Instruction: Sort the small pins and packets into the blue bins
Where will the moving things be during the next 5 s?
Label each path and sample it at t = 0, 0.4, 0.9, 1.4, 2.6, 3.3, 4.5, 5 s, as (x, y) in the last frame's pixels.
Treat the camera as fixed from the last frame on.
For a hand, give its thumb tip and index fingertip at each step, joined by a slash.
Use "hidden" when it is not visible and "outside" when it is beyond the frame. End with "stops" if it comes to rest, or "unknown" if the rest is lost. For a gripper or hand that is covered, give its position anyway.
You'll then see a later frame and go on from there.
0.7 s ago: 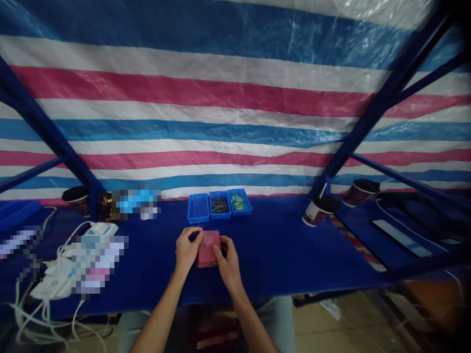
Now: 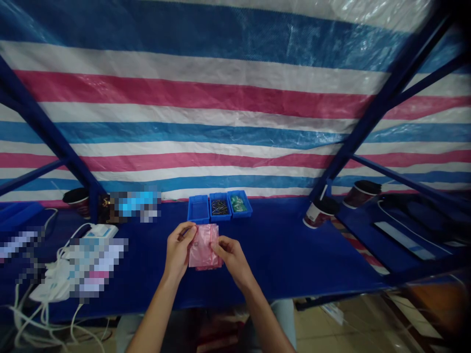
pink plastic packet: (203, 246) (209, 241) (206, 236) (208, 233) (208, 227) (199, 203) (199, 207) (202, 209)
left hand: (197, 229)/(195, 226) (197, 247)/(207, 239) (209, 230)/(209, 229) (206, 230)/(207, 231) (206, 234)/(202, 239) (196, 208)/(196, 209) (189, 209)/(196, 208) (201, 213)/(204, 214)
right hand: (213, 243)/(211, 248) (215, 238)/(219, 247) (214, 234)/(214, 239) (214, 229)/(214, 235) (209, 236)/(211, 237) (202, 210)/(208, 210) (213, 203)/(206, 203) (214, 240)/(222, 243)

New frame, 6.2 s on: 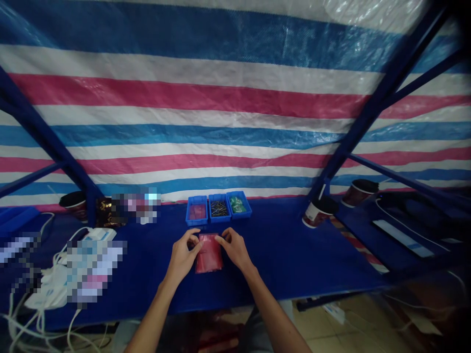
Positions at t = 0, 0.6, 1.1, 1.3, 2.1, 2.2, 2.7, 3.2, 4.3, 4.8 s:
pink plastic packet: (208, 251) (206, 238) (207, 245) (205, 244) (199, 206) stops
pink plastic packet: hidden hidden hidden hidden (209, 251) (209, 251) (209, 251) (209, 251) (208, 248) (204, 236)
left hand: (201, 242)/(201, 232) (198, 229)/(198, 221) (203, 247)/(202, 242) (200, 246)/(200, 243) (196, 208)/(192, 204) (197, 209)/(191, 202) (199, 207)/(193, 195) (197, 213)/(203, 213) (202, 229)/(200, 233) (197, 226)/(194, 228)
right hand: (217, 237)/(222, 239) (214, 234)/(215, 237) (208, 244)/(206, 244) (208, 246)/(208, 246) (227, 230)/(226, 238) (227, 230)/(226, 238) (227, 231)/(226, 240) (221, 235)/(223, 243) (213, 238)/(213, 233) (219, 243)/(210, 233)

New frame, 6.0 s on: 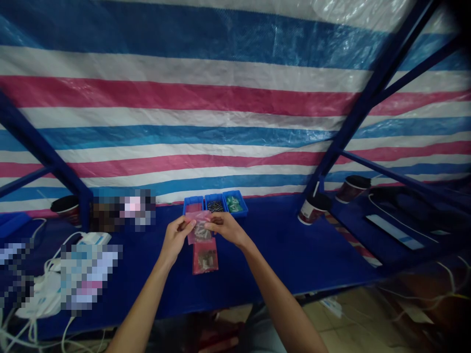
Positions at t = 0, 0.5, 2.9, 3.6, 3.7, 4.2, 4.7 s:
pink plastic packet: (199, 227) (199, 226) (193, 209) stops
pink plastic packet: (205, 258) (205, 258) (205, 258) (208, 248) (209, 244) (204, 232) (204, 222)
left hand: (196, 222)/(195, 226) (196, 222)/(195, 225) (193, 230)/(194, 228) (190, 236)/(195, 235) (190, 236)/(194, 234) (201, 224)/(200, 228) (203, 223)/(200, 228)
right hand: (204, 226)/(206, 226) (202, 226)/(204, 227) (213, 255)/(213, 266) (219, 241)/(219, 245) (219, 238)/(219, 242) (210, 226)/(211, 228) (209, 223)/(211, 229)

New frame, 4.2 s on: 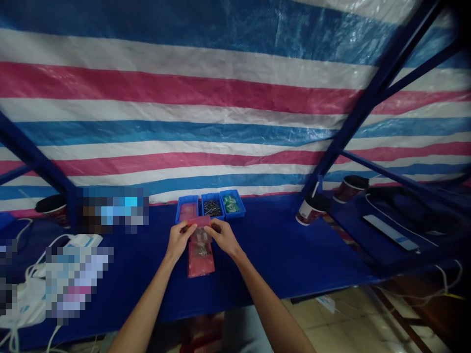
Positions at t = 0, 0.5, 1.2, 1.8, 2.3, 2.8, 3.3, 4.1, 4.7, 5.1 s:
pink plastic packet: (199, 235) (199, 224) (191, 213) stops
pink plastic packet: (201, 264) (201, 264) (201, 264) (201, 264) (201, 264) (201, 264) (199, 246) (196, 232) (198, 238) (198, 237)
left hand: (197, 226)/(196, 230) (198, 225)/(196, 230) (189, 220)/(184, 212) (192, 211)/(187, 211) (189, 213)/(190, 212) (192, 234)/(196, 232) (195, 237)/(193, 238) (187, 232)/(192, 230) (194, 237)/(195, 230) (192, 236)/(194, 234)
right hand: (206, 228)/(207, 230) (206, 225)/(208, 231) (208, 226)/(207, 227) (217, 221)/(214, 230) (205, 237)/(207, 235) (207, 240)/(209, 235) (206, 232)/(203, 231) (205, 234)/(201, 232) stops

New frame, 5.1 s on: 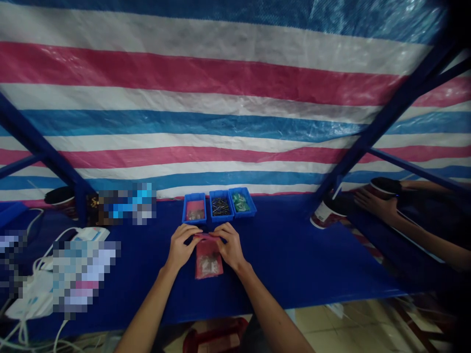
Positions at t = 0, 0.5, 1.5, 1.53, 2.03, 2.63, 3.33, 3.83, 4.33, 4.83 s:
pink plastic packet: (207, 237) (206, 239) (193, 212) (192, 210) (195, 211) (199, 211) (194, 211) stops
pink plastic packet: (209, 261) (209, 261) (209, 261) (209, 261) (209, 261) (209, 261) (209, 251) (206, 246) (208, 241) (207, 246)
left hand: (200, 236)/(202, 233) (202, 237)/(205, 233) (182, 215)/(189, 211) (181, 211)/(189, 207) (182, 216)/(198, 210) (194, 215)/(201, 210) (199, 234)/(201, 227) (199, 236)/(199, 231) (198, 235)/(195, 226) (200, 238)/(200, 241)
right hand: (213, 236)/(207, 235) (215, 237)/(207, 235) (212, 235)/(211, 223) (212, 235)/(211, 224) (213, 233)/(211, 234) (210, 239)/(213, 235) (216, 232)/(212, 228) (210, 236)/(211, 226) (213, 233)/(214, 224) (208, 238)/(208, 240)

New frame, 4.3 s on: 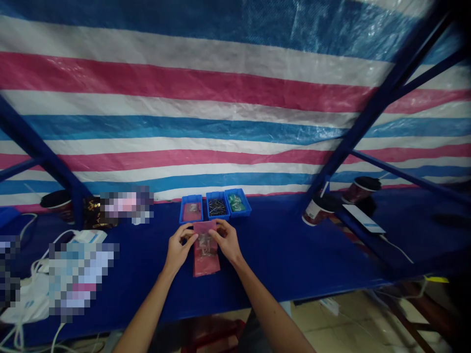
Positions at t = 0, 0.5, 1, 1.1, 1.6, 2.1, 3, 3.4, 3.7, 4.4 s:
pink plastic packet: (205, 239) (204, 244) (188, 204) (189, 206) (192, 209) (195, 209) (191, 211) stops
pink plastic packet: hidden (209, 257) (209, 257) (209, 257) (209, 257) (209, 257) (209, 257) (210, 247) (209, 242) (194, 226)
left hand: (196, 234)/(192, 226) (198, 237)/(198, 240) (183, 206)/(180, 206) (185, 205)/(183, 204) (189, 208)/(186, 195) (194, 216)/(196, 211) (197, 230)/(201, 229) (196, 229)/(199, 230) (191, 227)/(197, 225) (194, 229)/(195, 229)
right hand: (210, 231)/(211, 223) (205, 236)/(205, 238) (223, 221)/(219, 225) (222, 221)/(218, 226) (223, 221)/(220, 226) (213, 237)/(215, 237) (213, 240)/(212, 233) (217, 230)/(216, 223) (218, 226)/(219, 223) (211, 225)/(212, 226)

